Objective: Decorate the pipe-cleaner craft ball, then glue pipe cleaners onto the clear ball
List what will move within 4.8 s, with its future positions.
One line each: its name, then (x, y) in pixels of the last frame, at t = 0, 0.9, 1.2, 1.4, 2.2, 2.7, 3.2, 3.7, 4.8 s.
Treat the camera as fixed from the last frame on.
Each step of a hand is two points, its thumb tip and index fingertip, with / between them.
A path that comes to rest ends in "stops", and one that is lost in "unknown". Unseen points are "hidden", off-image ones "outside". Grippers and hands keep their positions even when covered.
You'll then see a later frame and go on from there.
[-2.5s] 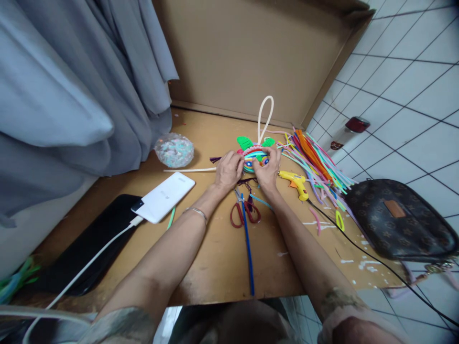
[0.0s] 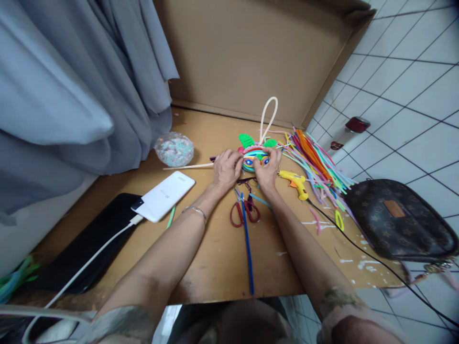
cream pipe cleaner: (204, 165) (204, 165) (204, 165) (204, 165) (204, 165) (204, 165) (204, 165) (204, 165) (222, 169)
left hand: (242, 158)/(242, 158) (245, 159)/(244, 159) (243, 157)/(243, 157) (243, 157)/(243, 157) (246, 156)/(245, 157) (248, 156)/(246, 158) (247, 156)/(247, 159) (247, 157)/(247, 159) (249, 170)/(248, 173)
right hand: (257, 159)/(262, 151) (258, 160)/(262, 152) (258, 159)/(262, 152) (258, 159)/(262, 152) (257, 159)/(261, 152) (256, 160)/(260, 151) (256, 159)/(260, 151) (256, 159)/(260, 151) (257, 172)/(249, 167)

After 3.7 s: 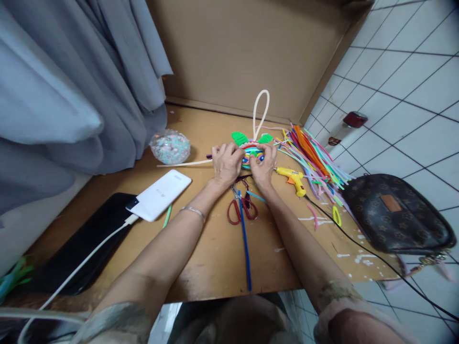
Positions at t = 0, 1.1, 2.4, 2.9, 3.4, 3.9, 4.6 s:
colorful pipe-cleaner craft ball with green ears and loop: (251, 156) (251, 155) (251, 155) (251, 155) (251, 155) (252, 155) (246, 143)
cream pipe cleaner: (202, 161) (212, 165) (253, 191) (250, 185) (243, 182) stops
left hand: (244, 153)/(244, 156) (246, 167)/(245, 170) (218, 174)/(221, 180) (216, 170)/(220, 173) (226, 168)/(222, 153) (252, 163)/(240, 148) (236, 142)/(238, 145)
right hand: (253, 156)/(256, 148) (254, 169)/(246, 164) (288, 186)/(280, 185) (282, 183)/(271, 183) (282, 180)/(279, 165) (265, 154)/(264, 154) (272, 142)/(265, 145)

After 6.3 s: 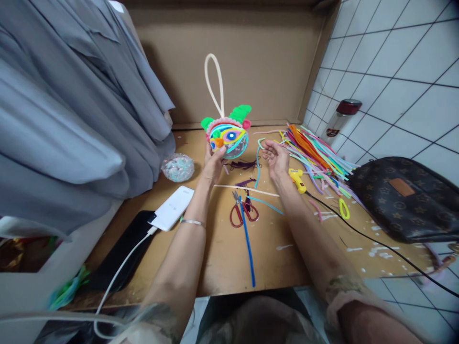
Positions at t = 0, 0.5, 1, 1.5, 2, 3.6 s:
colorful pipe-cleaner craft ball with green ears and loop: (228, 138) (226, 135) (235, 138) (234, 153) (235, 161) (222, 139)
left hand: (226, 147)/(220, 134) (223, 143)/(218, 128) (239, 149)/(220, 130) (238, 163)/(222, 147) (237, 169)/(224, 153) (226, 136)/(215, 133)
right hand: (272, 142)/(267, 143) (247, 146)/(240, 154) (225, 173)/(229, 169) (270, 157)/(269, 148) (249, 165)/(250, 158) (250, 168)/(245, 163)

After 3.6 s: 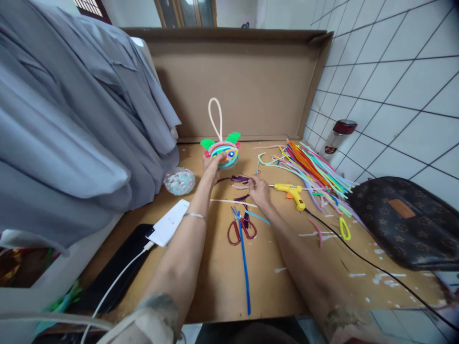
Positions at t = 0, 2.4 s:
colorful pipe-cleaner craft ball with green ears and loop: (223, 155) (237, 156)
dark purple tassel: (241, 179) (213, 184)
right hand: (250, 183)/(244, 178) (246, 156)/(244, 156)

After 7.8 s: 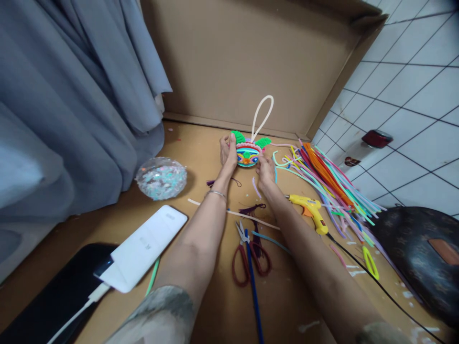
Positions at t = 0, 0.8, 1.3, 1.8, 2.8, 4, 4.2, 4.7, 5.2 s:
clear ball with pastel filling: (161, 179) (161, 179) (161, 179) (161, 179) (161, 179) (161, 179) (161, 179) (183, 166) (271, 213)
left hand: (231, 133)/(230, 136) (223, 133)/(228, 141) (232, 135)/(237, 141) (238, 138)/(240, 143) (237, 138)/(239, 143) (237, 146)/(232, 137) (211, 159)/(192, 137) (197, 170)/(172, 145) (269, 213)/(254, 191)
right hand: (260, 154)/(260, 157) (258, 194)/(262, 184) (251, 152)/(255, 155) (253, 151)/(257, 156) (252, 151)/(254, 156) (247, 178)/(252, 162) (252, 211)/(254, 188) (267, 220)/(263, 204) unknown

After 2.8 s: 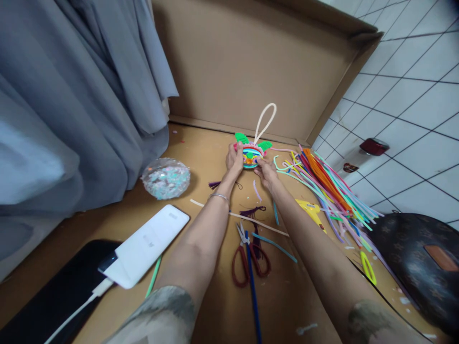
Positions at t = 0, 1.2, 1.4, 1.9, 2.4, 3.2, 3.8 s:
clear ball with pastel filling: (166, 179) (166, 179) (166, 179) (187, 167) (271, 214) (295, 206) (233, 189)
left hand: (239, 142)/(241, 147) (240, 149)/(235, 141) (214, 161)/(197, 140) (201, 172)/(179, 147) (270, 214)/(256, 193) (277, 229)/(256, 199) (230, 185)/(234, 178)
right hand: (254, 155)/(256, 160) (249, 181)/(253, 165) (254, 212)/(255, 190) (268, 222)/(264, 207) unknown

